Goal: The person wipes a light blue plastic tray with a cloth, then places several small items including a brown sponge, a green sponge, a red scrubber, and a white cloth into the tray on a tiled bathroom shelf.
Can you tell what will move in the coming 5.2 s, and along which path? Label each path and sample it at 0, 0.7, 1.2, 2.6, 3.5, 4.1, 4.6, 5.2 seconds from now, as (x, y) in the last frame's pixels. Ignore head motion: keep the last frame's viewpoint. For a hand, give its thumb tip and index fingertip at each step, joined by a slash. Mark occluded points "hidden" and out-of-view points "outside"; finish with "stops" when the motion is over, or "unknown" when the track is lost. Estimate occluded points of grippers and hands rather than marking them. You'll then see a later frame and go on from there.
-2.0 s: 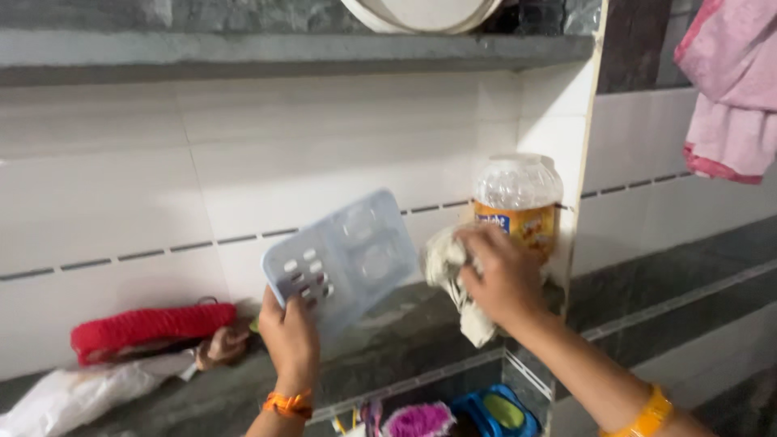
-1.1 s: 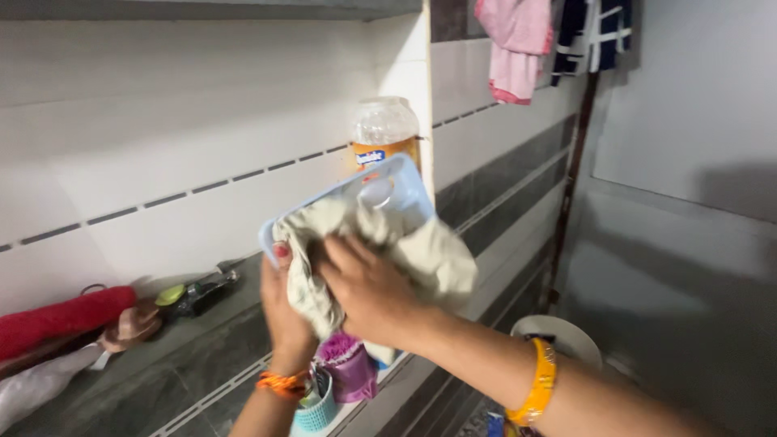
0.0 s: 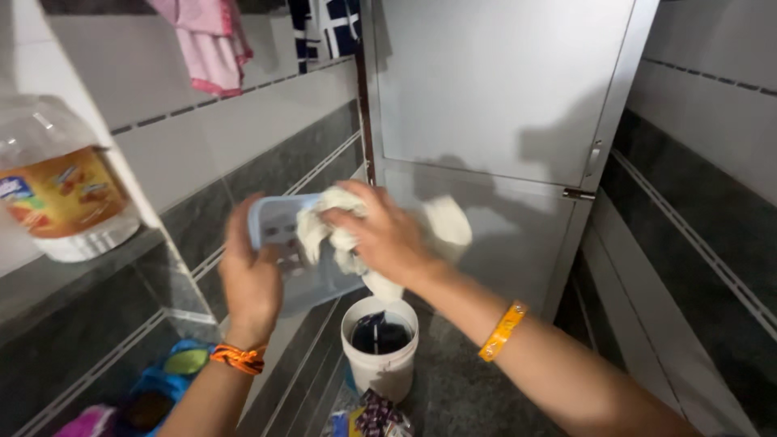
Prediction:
light blue plastic tray: (318, 249) (330, 204) (307, 225) (278, 264) (291, 263) (277, 238) (274, 278) (265, 287)
off-white cloth: (370, 239) (338, 215) (354, 219) (344, 208) (358, 270) (338, 267) (302, 285) (290, 315)
left hand: (268, 246)/(257, 193) (294, 191)/(273, 163) (262, 209)/(259, 198) (226, 243)/(222, 191) (236, 265)/(250, 232) (233, 253)/(244, 213) (239, 229)/(267, 219) (193, 235)/(238, 222)
right hand: (357, 232)/(325, 212) (328, 217)/(324, 178) (355, 215)/(333, 206) (330, 202)/(313, 165) (311, 218)/(311, 186) (309, 181)/(319, 158) (270, 267)/(261, 241) (255, 286)/(234, 261)

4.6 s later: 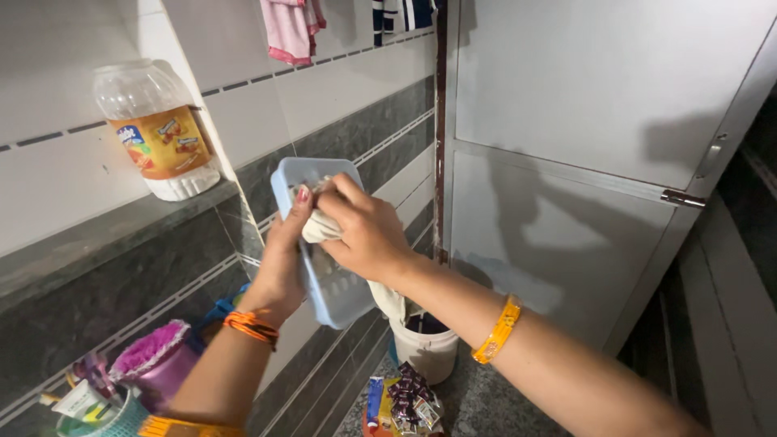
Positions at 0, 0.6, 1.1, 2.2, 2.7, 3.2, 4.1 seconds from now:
light blue plastic tray: (328, 243) (319, 251) (295, 212) (297, 209) (322, 191) (283, 187) (261, 213)
off-white cloth: (352, 252) (338, 279) (325, 292) (347, 258) (318, 289) (325, 228) (364, 256)
left hand: (299, 193)/(327, 188) (261, 195)/(302, 189) (264, 224)/(282, 186) (282, 224)/(251, 182) (300, 219)/(247, 171) (266, 220)/(243, 146) (208, 233)/(177, 161)
right hand: (326, 233)/(319, 207) (310, 248)/(294, 222) (300, 242)/(286, 211) (304, 194)/(310, 165) (287, 197)/(294, 169) (319, 216)/(306, 179) (350, 194)/(345, 153)

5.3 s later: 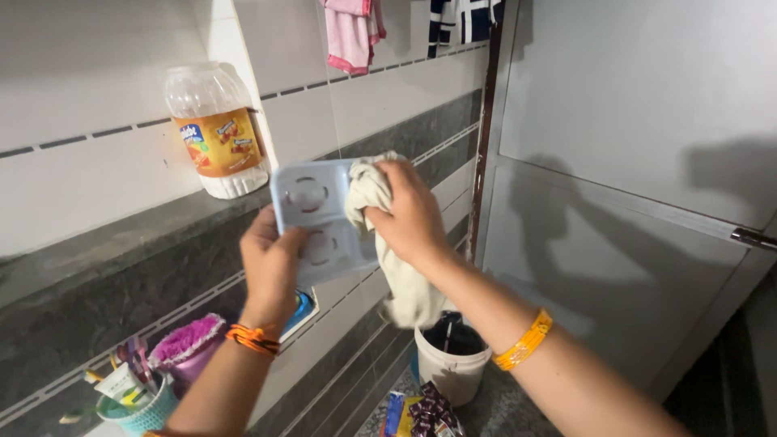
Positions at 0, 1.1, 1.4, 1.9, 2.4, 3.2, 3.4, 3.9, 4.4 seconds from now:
light blue plastic tray: (334, 218) (364, 206) (332, 227) (384, 219) (398, 201) (387, 224) (406, 208) (369, 239) (403, 219)
off-white cloth: (395, 249) (394, 319) (421, 327) (422, 332) (391, 287) (422, 319) (421, 293) (450, 310) (372, 324)
left hand: (301, 232)/(302, 207) (326, 226)/(323, 199) (299, 244)/(292, 217) (348, 212)/(343, 217) (361, 202)/(355, 198) (337, 213)/(346, 216) (354, 211)/(361, 210) (341, 221)/(343, 221) (360, 211)/(362, 197)
right hand: (372, 210)/(382, 169) (376, 254)/(380, 222) (392, 260)/(381, 234) (402, 293)/(393, 257) (382, 266)/(377, 222) (390, 249)/(381, 215) (396, 241)/(394, 197) (420, 248)/(406, 213) (381, 272)/(367, 234)

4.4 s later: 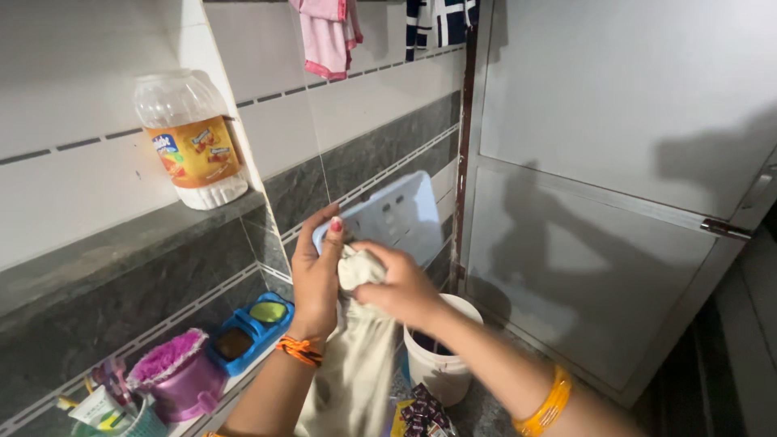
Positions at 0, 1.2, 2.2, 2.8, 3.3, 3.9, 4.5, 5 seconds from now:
light blue plastic tray: (382, 231) (329, 258) (349, 249) (372, 227) (341, 300) (329, 316) (314, 315) (267, 318)
off-white cloth: (354, 340) (440, 285) (413, 292) (406, 294) (398, 348) (377, 357) (355, 362) (321, 363)
left hand: (337, 225)/(340, 209) (290, 242)/(281, 219) (296, 212)/(306, 213) (381, 284)/(355, 241) (281, 248)/(315, 228) (298, 251)/(326, 227) (315, 256)/(320, 213) (254, 250)/(271, 216)
right hand: (362, 286)/(347, 248) (423, 246)/(427, 210) (373, 237)/(375, 196) (395, 210)/(389, 206) (332, 327)/(326, 288) (336, 287)/(335, 236) (325, 285)/(325, 246) (278, 256)/(281, 231)

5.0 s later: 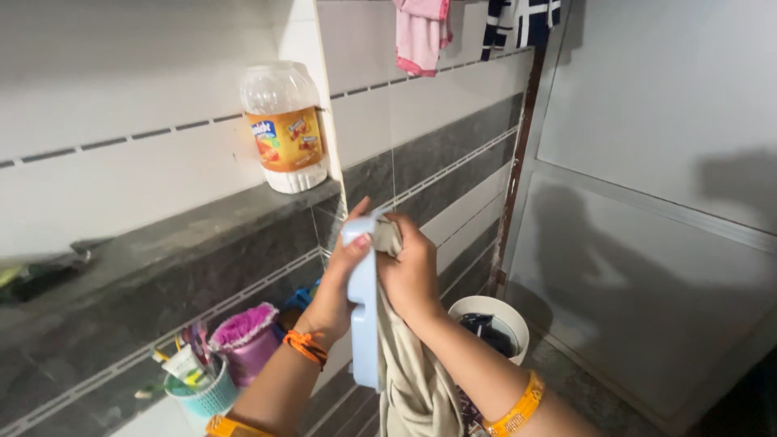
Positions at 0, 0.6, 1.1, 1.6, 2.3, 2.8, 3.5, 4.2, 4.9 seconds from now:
light blue plastic tray: (364, 303) (301, 318) (299, 315) (327, 321) (320, 301) (337, 311) (377, 309) (401, 287) (418, 294)
off-white cloth: (410, 352) (341, 330) (314, 347) (355, 279) (427, 315) (380, 343) (423, 333) (438, 309) (461, 315)
left hand: (363, 237)/(367, 204) (289, 254)/(322, 227) (279, 253)/(325, 237) (308, 258)/(342, 233) (344, 277)/(334, 221) (326, 249)/(358, 217) (367, 238)/(399, 210) (393, 216)/(422, 196) (403, 230)/(433, 215)
right hand: (373, 244)/(377, 220) (311, 264)/(312, 242) (304, 323)/(291, 289) (364, 305)/(344, 258) (397, 278)/(392, 258) (364, 295)/(351, 270) (399, 252)/(397, 227) (409, 258)/(408, 232) (439, 269)/(429, 249)

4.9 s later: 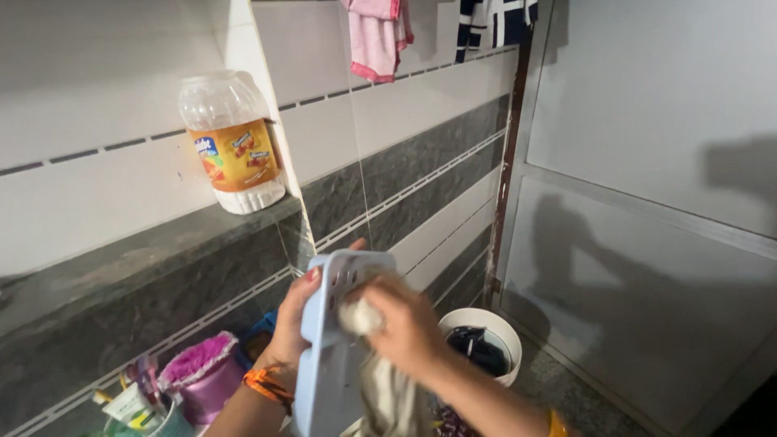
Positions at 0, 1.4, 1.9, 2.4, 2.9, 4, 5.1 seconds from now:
light blue plastic tray: (336, 346) (306, 355) (298, 353) (298, 371) (293, 368) (306, 349) (306, 373)
off-white cloth: (386, 370) (354, 402) (341, 350) (371, 349) (377, 346) (356, 297) (406, 356)
left hand: (315, 272)/(361, 248) (311, 297)/(326, 250) (297, 289)/(306, 258) (327, 347)/(316, 273) (324, 370)/(316, 267) (277, 262)/(309, 261) (290, 321)/(332, 315)
right hand: (365, 313)/(350, 292) (316, 319)/(327, 288) (339, 293)/(337, 266) (354, 258)/(358, 240) (367, 265)/(367, 241) (319, 319)/(307, 299) (382, 300)/(370, 276)

